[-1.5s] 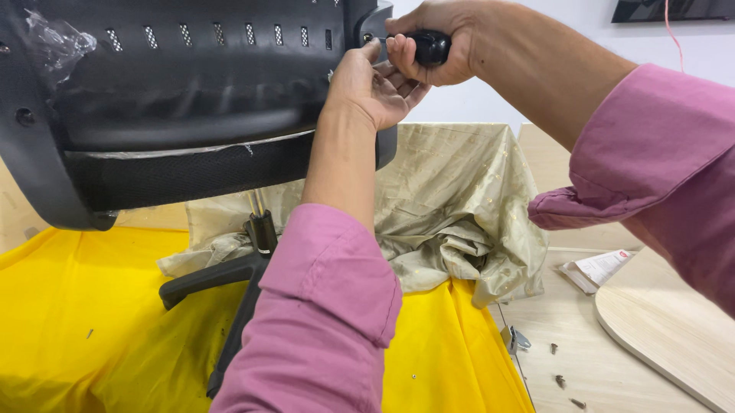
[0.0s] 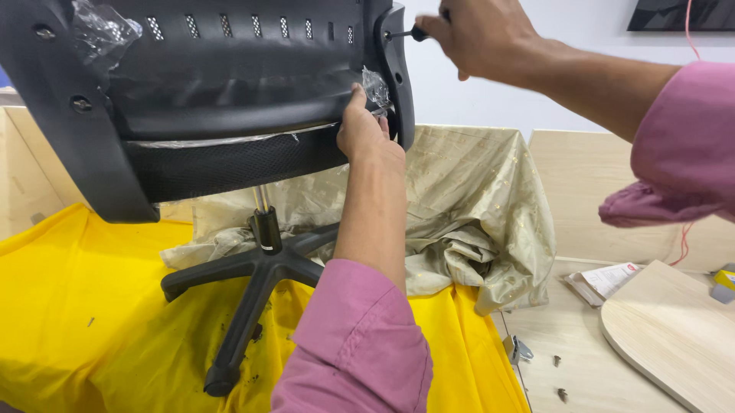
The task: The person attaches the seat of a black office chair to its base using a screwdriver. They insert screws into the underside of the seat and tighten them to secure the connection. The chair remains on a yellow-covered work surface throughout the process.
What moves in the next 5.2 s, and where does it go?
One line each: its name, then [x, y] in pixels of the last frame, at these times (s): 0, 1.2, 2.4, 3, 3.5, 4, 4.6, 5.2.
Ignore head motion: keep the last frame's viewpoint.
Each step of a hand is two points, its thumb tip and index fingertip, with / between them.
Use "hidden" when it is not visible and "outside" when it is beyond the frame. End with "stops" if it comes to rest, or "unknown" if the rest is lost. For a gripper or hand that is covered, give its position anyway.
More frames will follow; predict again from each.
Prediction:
black-handled screwdriver: [423, 32] [439, 33] [433, 33] [434, 34] [434, 38] [438, 43] [441, 28] [434, 36]
left hand: [355, 79]/[368, 96] [341, 82]/[356, 100] [342, 81]/[357, 102] [335, 83]/[350, 103] [392, 46]/[417, 61] [409, 34]/[419, 40] [416, 26]/[427, 36] [419, 26]/[426, 37]
right hand: [432, 35]/[455, 28] [431, 18]/[449, 37] [441, 55]/[450, 44] [443, 60]/[454, 43] [418, 22]/[427, 40] [426, 27]/[444, 28] [431, 30]/[466, 17] [426, 21]/[453, 21]

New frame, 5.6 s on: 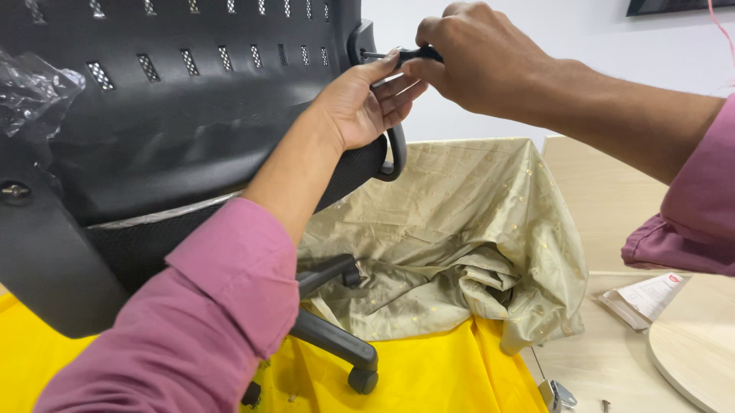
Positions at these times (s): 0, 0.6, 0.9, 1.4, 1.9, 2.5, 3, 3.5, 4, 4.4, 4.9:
black-handled screwdriver: [413, 56] [420, 53] [422, 57] [414, 56] [417, 51] [413, 50] [420, 45] stops
black office chair: [195, 166] [205, 145] [272, 161] [258, 169] [262, 164] [267, 177] [282, 173] [272, 180] [255, 188] [260, 184] [265, 178]
left hand: [390, 53]/[398, 66] [400, 82]/[389, 52] [385, 78]/[391, 48] [403, 75]/[397, 56] [410, 67]/[400, 44] [422, 64]/[410, 43] [415, 60]/[403, 47] [374, 73]/[354, 38] [402, 75]/[390, 34] unknown
right hand: [410, 71]/[426, 48] [431, 76]/[446, 50] [436, 72]/[451, 49] [406, 41]/[419, 64] [408, 33]/[423, 66] [413, 28]/[423, 43] [424, 31]/[440, 60] [441, 42]/[468, 50] [430, 60]/[447, 65] [444, 63]/[463, 57] [444, 53]/[473, 67]

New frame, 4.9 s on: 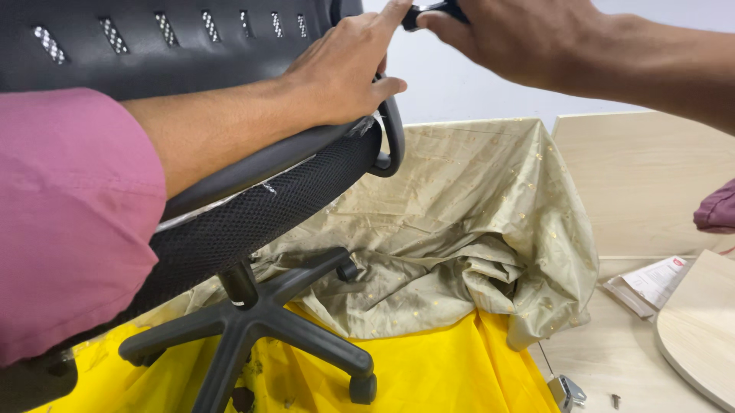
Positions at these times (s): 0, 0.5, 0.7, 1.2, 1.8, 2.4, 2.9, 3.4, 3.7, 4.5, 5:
black-handled screwdriver: [418, 15] [405, 0] outside [409, 4] outside [411, 9] [406, 18] [515, 84] [530, 248] outside outside
black office chair: [224, 184] [199, 187] [200, 189] [179, 182] [157, 191] [203, 198] [226, 186] [189, 172] stops
left hand: [397, 82]/outside [397, 76]/outside [398, 81]/outside [402, 90]/outside [418, 85]/outside [371, 53]/[353, 19] [360, 68]/[348, 56] [431, 107]/[413, 99] [516, 249]/[516, 251] outside outside
right hand: [444, 19]/[475, 38] [422, 13]/outside outside/[417, 12] outside/[438, 2] [404, 23]/[429, 31] [403, 24]/[436, 44] [396, 45]/[433, 59] [511, 73]/[503, 115] [529, 243]/[512, 264] outside outside

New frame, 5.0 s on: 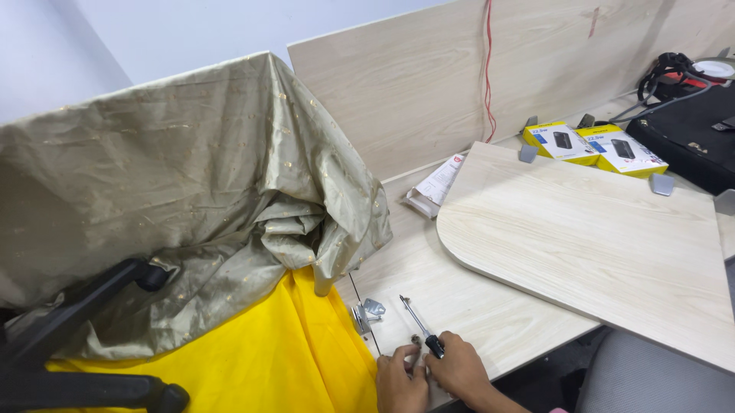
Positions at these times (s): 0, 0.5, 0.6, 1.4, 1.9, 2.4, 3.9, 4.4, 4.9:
black-handled screwdriver: [433, 342] [437, 332] [417, 332] [134, 276] outside outside outside outside outside
left hand: [422, 361]/[415, 348] [400, 343]/[408, 352] [388, 341]/[394, 347] [93, 283]/[111, 276] outside outside outside outside outside
right hand: [427, 356]/[435, 355] [419, 341]/[421, 353] [399, 341]/[400, 353] [85, 307]/[104, 301] outside outside outside outside outside

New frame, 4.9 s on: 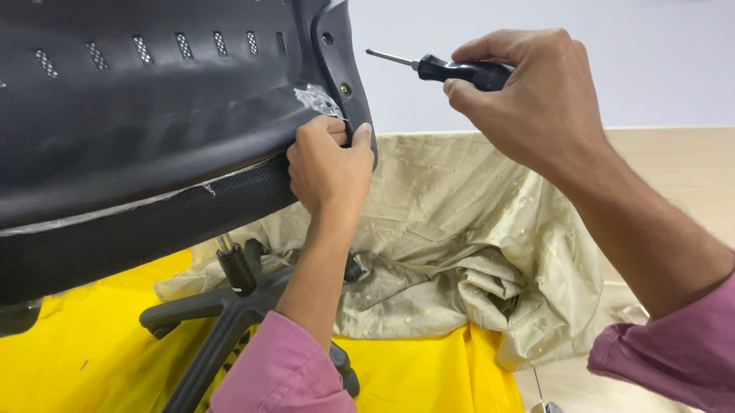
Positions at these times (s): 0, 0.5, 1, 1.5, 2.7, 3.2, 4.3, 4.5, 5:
black-handled screwdriver: [442, 70] [438, 89] [429, 91] [425, 97] [452, 101] [443, 100] [440, 97] [435, 94] [431, 89]
black office chair: [172, 166] [166, 145] [213, 175] [224, 168] [232, 146] [237, 138] [228, 152] [230, 152] [229, 160]
left hand: [364, 128]/[349, 130] [367, 131]/[366, 49] [368, 116]/[363, 87] [371, 111]/[364, 87] [433, 91]/[406, 113] [440, 114]/[435, 85] [433, 105]/[430, 78] [422, 102]/[429, 64] [426, 98]/[430, 54]
right hand: [457, 89]/[460, 56] [447, 101]/[448, 72] [446, 104]/[449, 77] [438, 109]/[443, 82] [469, 78]/[465, 107] [451, 106]/[472, 115] [436, 96]/[447, 106] [435, 89]/[462, 103] [436, 89]/[474, 61]

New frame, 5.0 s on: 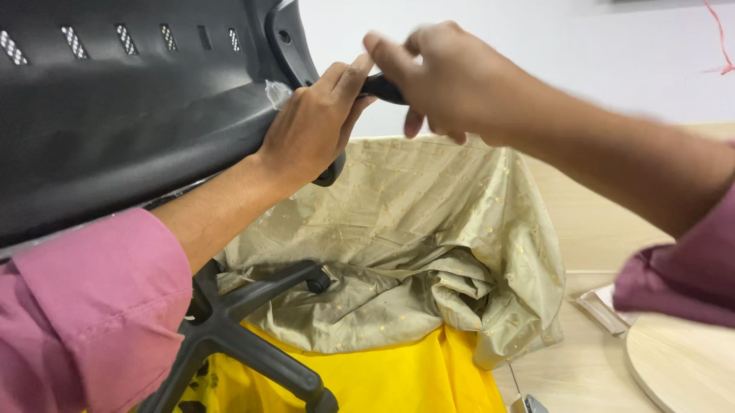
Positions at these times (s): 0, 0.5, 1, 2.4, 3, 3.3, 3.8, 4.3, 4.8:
black-handled screwdriver: [377, 86] [379, 88] [381, 82] [380, 88] [382, 68] [386, 80] [371, 78] [366, 76] [359, 71]
left hand: [374, 95]/[374, 48] [370, 98]/[374, 57] [380, 98]/[380, 53] [377, 105]/[372, 57] [377, 92]/[373, 50] [381, 97]/[367, 60] [354, 86]/[351, 58] [351, 78]/[347, 75] [349, 104]/[329, 65]
right hand: [381, 86]/[420, 56] [371, 105]/[416, 77] [378, 79]/[418, 74] [388, 100]/[413, 84] [377, 51]/[413, 86] [401, 99]/[420, 77] [375, 76]/[396, 86] [351, 62]/[376, 96] [358, 71]/[380, 86]

